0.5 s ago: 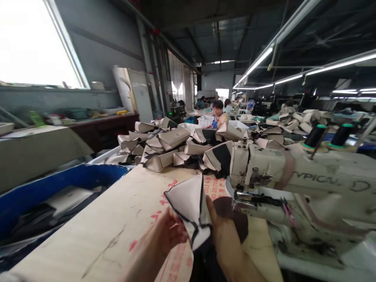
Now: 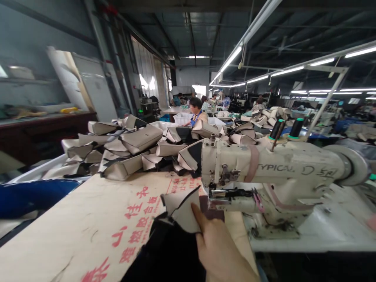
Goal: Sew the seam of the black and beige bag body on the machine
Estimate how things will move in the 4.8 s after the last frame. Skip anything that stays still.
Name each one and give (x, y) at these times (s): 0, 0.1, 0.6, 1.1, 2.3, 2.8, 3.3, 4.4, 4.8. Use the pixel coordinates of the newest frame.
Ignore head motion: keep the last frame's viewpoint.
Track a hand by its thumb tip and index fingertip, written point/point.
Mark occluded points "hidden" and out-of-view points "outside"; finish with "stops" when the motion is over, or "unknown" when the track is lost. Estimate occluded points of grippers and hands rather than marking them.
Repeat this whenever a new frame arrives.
black and beige bag body: (173, 239) (181, 249) (202, 242) (201, 241) (197, 247) (203, 240) (206, 242) (208, 263) (209, 260)
right hand: (198, 234)/(192, 205) (204, 235)/(197, 217) (210, 239)/(202, 228) (209, 224)/(204, 210) (207, 230)/(198, 227) (213, 229)/(205, 227) (213, 232)/(215, 242) (215, 225)/(211, 228) (214, 226)/(207, 225)

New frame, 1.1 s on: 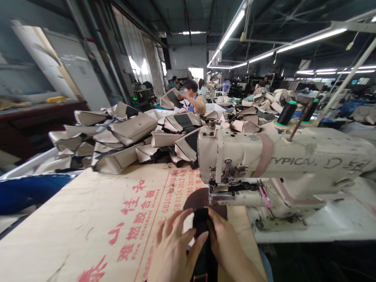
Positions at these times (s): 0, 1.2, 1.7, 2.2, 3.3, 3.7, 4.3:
black and beige bag body: (200, 247) (196, 254) (202, 246) (206, 248) (209, 275) (210, 270) (187, 266)
left hand: (203, 237)/(201, 236) (181, 238)/(204, 222) (197, 238)/(209, 234) (209, 221)/(200, 238) (196, 246)/(210, 226) (195, 242)/(207, 237) (183, 245)/(192, 248)
right hand: (209, 225)/(203, 209) (207, 233)/(197, 230) (214, 233)/(204, 231) (214, 236)/(216, 245) (217, 228)/(211, 231) (215, 229)/(207, 228) (207, 228)/(207, 234)

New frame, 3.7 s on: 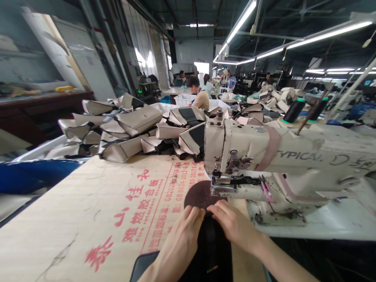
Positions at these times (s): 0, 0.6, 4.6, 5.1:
black and beige bag body: (209, 252) (187, 248) (173, 199) (173, 204)
left hand: (195, 227)/(207, 224) (184, 229)/(193, 233) (205, 179)/(205, 182) (205, 179)/(205, 182)
right hand: (215, 216)/(207, 215) (208, 215)/(207, 221) (214, 184)/(207, 189) (213, 185)/(209, 195)

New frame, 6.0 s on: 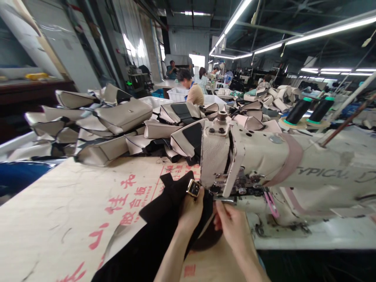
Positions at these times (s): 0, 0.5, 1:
black and beige bag body: (160, 229) (158, 230) (155, 235)
right hand: (220, 204)/(217, 220) (336, 225)/(339, 208) (337, 230)/(337, 216)

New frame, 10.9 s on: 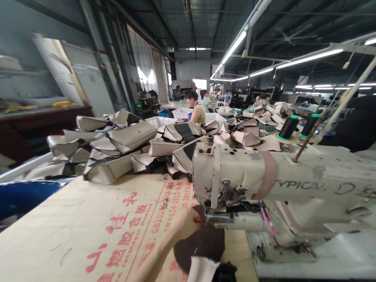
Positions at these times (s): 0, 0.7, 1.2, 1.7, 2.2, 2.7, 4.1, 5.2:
black and beige bag body: hidden hidden outside outside outside outside outside (174, 246)
left hand: (196, 221)/(197, 223) (194, 261)/(194, 241) (183, 270)/(196, 250) (174, 269)/(195, 259) (202, 269)/(197, 272) (201, 249)/(189, 263) (181, 262)/(192, 251) unknown

